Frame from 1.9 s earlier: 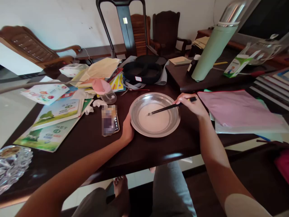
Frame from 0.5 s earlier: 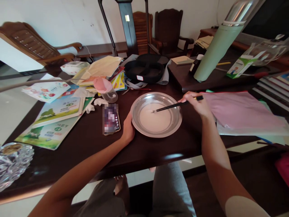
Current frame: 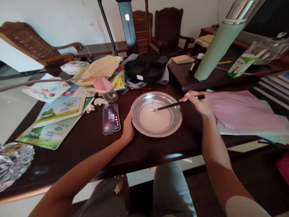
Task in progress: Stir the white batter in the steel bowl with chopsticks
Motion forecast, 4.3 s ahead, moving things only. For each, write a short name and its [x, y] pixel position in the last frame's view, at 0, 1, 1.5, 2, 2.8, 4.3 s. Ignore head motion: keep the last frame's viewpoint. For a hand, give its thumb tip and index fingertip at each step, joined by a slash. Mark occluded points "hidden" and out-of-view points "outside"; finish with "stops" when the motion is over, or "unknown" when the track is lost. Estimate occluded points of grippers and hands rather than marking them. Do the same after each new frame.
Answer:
pair of black chopsticks: [178, 104] [187, 105] [187, 107] [186, 108] [185, 103] [187, 107]
right hand: [185, 93]/[184, 102] [192, 91]/[190, 102] [192, 91]/[189, 103] [190, 93]/[189, 104] [189, 91]/[188, 101] [192, 91]/[191, 102]

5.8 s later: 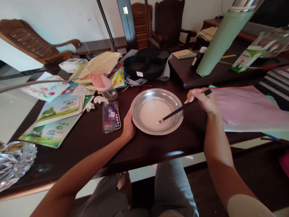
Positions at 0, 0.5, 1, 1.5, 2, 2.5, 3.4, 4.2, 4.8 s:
pair of black chopsticks: [185, 106] [187, 106] [186, 106] [186, 105] [186, 106] [186, 106] [191, 102] [177, 103] [185, 100]
right hand: [190, 91]/[189, 102] [192, 90]/[191, 101] [189, 90]/[189, 102] [190, 89]/[190, 101] [190, 89]/[190, 101] [190, 90]/[190, 102] [196, 86]/[194, 98] [183, 94]/[182, 101] [190, 87]/[189, 97]

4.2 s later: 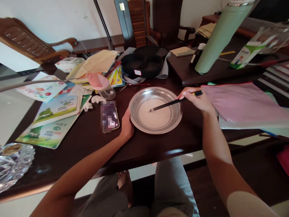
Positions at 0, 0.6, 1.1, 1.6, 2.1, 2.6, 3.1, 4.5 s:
pair of black chopsticks: [176, 102] [183, 98] [181, 99] [182, 98] [180, 100] [180, 99] [181, 99] [177, 100]
right hand: [181, 92]/[181, 100] [188, 84]/[187, 96] [186, 87]/[185, 97] [187, 86]/[186, 96] [186, 87]/[185, 97] [184, 88]/[184, 98] [186, 87]/[185, 97] [182, 90]/[182, 99]

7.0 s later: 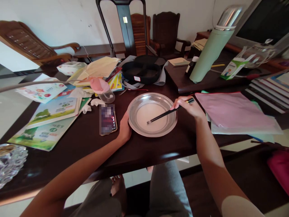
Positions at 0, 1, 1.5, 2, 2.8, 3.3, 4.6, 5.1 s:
pair of black chopsticks: [171, 112] [173, 111] [174, 112] [176, 111] [178, 106] [176, 106] [175, 112] [179, 111]
right hand: [176, 101]/[175, 109] [177, 99]/[177, 108] [178, 98]/[178, 108] [181, 97]/[180, 107] [184, 94]/[182, 104] [182, 93]/[181, 103] [179, 99]/[179, 109] [184, 97]/[183, 108]

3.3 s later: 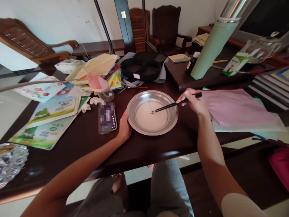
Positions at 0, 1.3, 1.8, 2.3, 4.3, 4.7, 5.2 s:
pair of black chopsticks: [177, 104] [175, 110] [180, 109] [182, 107] [175, 104] [170, 105] [168, 107]
right hand: [183, 90]/[182, 101] [180, 96]/[180, 107] [185, 94]/[184, 106] [188, 91]/[185, 105] [181, 92]/[179, 103] [176, 97]/[175, 105] [174, 99]/[173, 107]

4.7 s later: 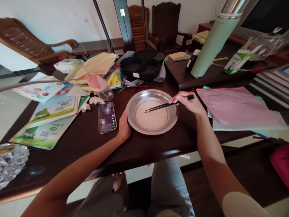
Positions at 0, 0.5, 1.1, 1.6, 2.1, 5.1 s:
pair of black chopsticks: [169, 104] [167, 106] [170, 104] [168, 105] [166, 108] [176, 97]
right hand: [175, 96]/[175, 104] [174, 98]/[173, 106] [175, 95]/[174, 104] [174, 97]/[174, 105] [172, 98]/[172, 106] [184, 79]/[179, 90]

